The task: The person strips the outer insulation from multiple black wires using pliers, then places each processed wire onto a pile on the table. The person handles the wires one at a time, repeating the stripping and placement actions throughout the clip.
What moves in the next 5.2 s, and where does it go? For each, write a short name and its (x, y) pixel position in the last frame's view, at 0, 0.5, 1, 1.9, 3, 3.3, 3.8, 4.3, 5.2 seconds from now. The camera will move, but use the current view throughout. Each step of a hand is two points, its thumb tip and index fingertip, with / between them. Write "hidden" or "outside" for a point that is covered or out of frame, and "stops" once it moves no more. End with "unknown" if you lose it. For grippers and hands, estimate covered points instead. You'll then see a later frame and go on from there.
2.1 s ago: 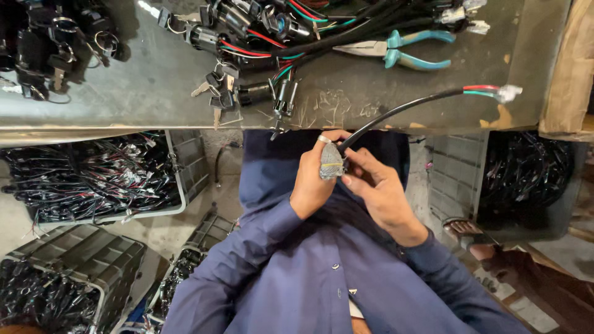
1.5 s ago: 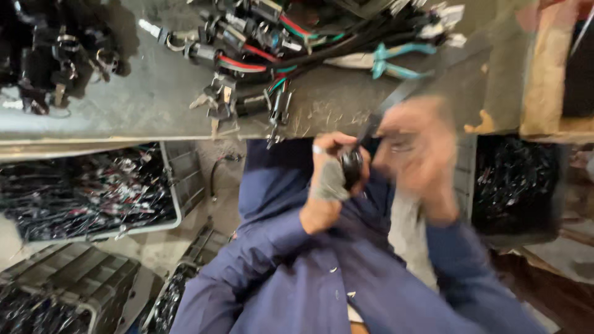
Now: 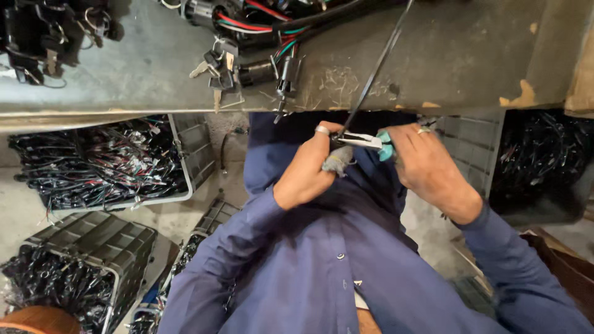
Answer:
teal-handled needle-nose pliers: (382, 145) (371, 150) (364, 155) (366, 153) (390, 37) stops
black cable with ignition switch: (376, 72) (374, 79) (392, 88) (378, 64) outside stops
black cable with ignition switch: hidden hidden hidden hidden (312, 113) (435, 131) (461, 160) (431, 82) (431, 117)
left hand: (341, 154)/(341, 130) (332, 156)/(330, 132) (318, 159)/(317, 128) (325, 163)/(320, 110) (274, 148)/(279, 118) (357, 183)/(370, 165) (375, 183)/(386, 168) (348, 160)/(360, 149) (350, 158)/(358, 127)
right hand: (395, 159)/(383, 131) (378, 160)/(372, 141) (363, 169)/(368, 151) (364, 167)/(360, 142) (372, 125)/(340, 82) outside/(576, 43) (518, 137)/(472, 136) (393, 144)/(366, 130) (355, 132)/(364, 133)

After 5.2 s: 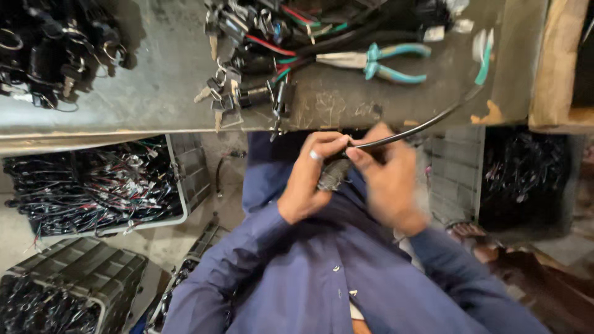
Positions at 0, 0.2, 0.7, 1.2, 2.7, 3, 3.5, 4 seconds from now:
black cable with ignition switch: (413, 131) (398, 84) (387, 104) (416, 121) (388, 105) (420, 142) (420, 153) (434, 163)
left hand: (343, 171)/(348, 141) (335, 151)/(331, 135) (344, 167)/(335, 134) (377, 170)/(371, 145) (338, 154)/(338, 138) (339, 168)/(336, 136) (347, 187)/(347, 143) (351, 179)/(363, 145)
right hand: (345, 146)/(355, 148) (359, 154)/(342, 141) (357, 181)/(352, 153) (368, 178)/(361, 164) (379, 128)/(368, 121) (365, 142)/(372, 135) (367, 157)/(367, 149) (371, 176)/(368, 164)

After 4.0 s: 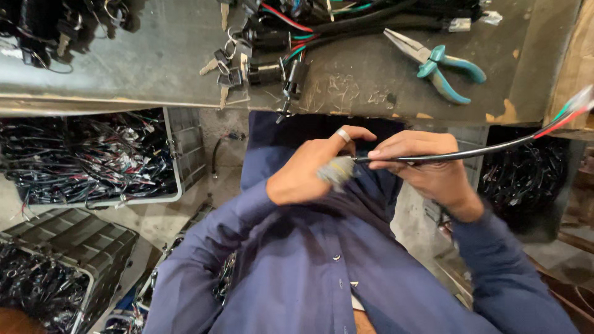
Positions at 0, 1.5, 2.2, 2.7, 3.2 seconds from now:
teal-handled needle-nose pliers: (431, 62) (390, 162) (370, 159) (362, 160) (353, 164)
black cable with ignition switch: (445, 157) (438, 125) (374, 92) (388, 89) (386, 92)
left hand: (357, 168)/(373, 133) (352, 160)/(360, 141) (340, 158)/(337, 146) (320, 149)/(322, 126) (314, 155)/(318, 125)
right hand: (378, 166)/(377, 154) (390, 166)/(382, 142) (380, 175)/(369, 149) (364, 166)/(366, 153) (349, 181)/(352, 160)

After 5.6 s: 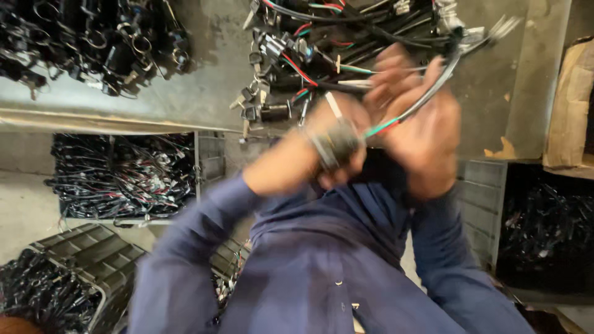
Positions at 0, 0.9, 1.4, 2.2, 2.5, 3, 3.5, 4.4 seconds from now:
black cable with ignition switch: (408, 111) (399, 171) (429, 140) (437, 149) (446, 153) (438, 154) (439, 147) (411, 125)
left hand: (335, 127)/(350, 139) (370, 203)/(380, 183) (359, 198)/(370, 185) (355, 172)/(361, 146) (353, 183)/(369, 146) (355, 180)/(368, 146) (360, 182)/(369, 156) (366, 173)/(366, 147)
right hand: (437, 75)/(408, 71) (488, 124)/(451, 151) (529, 90)/(498, 115) (375, 160)/(378, 149) (377, 169)/(381, 161) (372, 162)/(375, 153) (368, 167)/(387, 132) (364, 184)/(363, 169)

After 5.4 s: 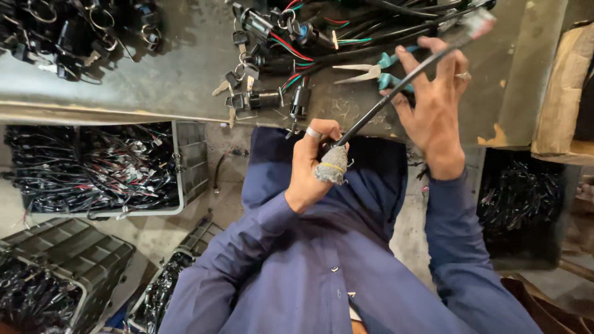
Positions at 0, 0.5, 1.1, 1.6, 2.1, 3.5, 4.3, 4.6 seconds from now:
teal-handled needle-nose pliers: (383, 71) (370, 193) (383, 177) (377, 165) (368, 166) (364, 182) (382, 102) (383, 103)
black cable with ignition switch: (394, 91) (405, 96) (434, 151) (372, 92) (375, 94) (383, 119) hidden hidden
left hand: (346, 146)/(336, 137) (344, 140)/(342, 131) (353, 197)/(361, 164) (344, 168)/(343, 156) (341, 164)/(335, 156) (347, 199)/(362, 168) (219, 65)/outside (307, 47)/(323, 25)
right hand: (386, 95)/(402, 60) (360, 210)/(361, 187) (381, 180)/(378, 156) (392, 179)/(382, 153) (379, 181)/(370, 157) (353, 180)/(346, 167) (382, 127)/(397, 93) (395, 128)/(397, 98)

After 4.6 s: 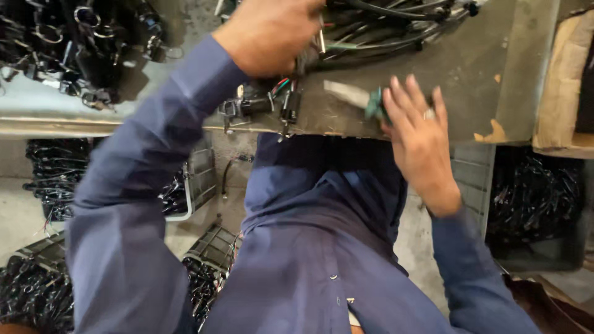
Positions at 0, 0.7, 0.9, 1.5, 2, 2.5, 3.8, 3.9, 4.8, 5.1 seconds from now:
teal-handled needle-nose pliers: (375, 103) (378, 74) (378, 74) (378, 74) (378, 74) (378, 74) (382, 84) (401, 103) (370, 179) (374, 167)
black cable with ignition switch: (311, 51) (431, 156) (449, 171) (433, 116) (436, 126) (433, 115) (349, 84) (346, 80) (416, 148) (361, 106)
left hand: (296, 52)/(310, 29) (367, 191)/(375, 172) (361, 207)/(383, 183) (355, 179)/(364, 162) (351, 172)/(358, 146) (352, 164)/(351, 136) (313, 146)/(317, 143) (310, 141)/(315, 139) (340, 187)/(347, 163) (327, 179)/(334, 144)
right hand: (388, 127)/(387, 97) (584, 95)/(517, 114) (552, 135)/(506, 162) (397, 159)/(369, 154) (370, 157)/(373, 146) (368, 154)/(366, 146) (374, 104)/(404, 73) (386, 117)/(421, 97) (375, 183)/(364, 162) (378, 182)/(368, 148)

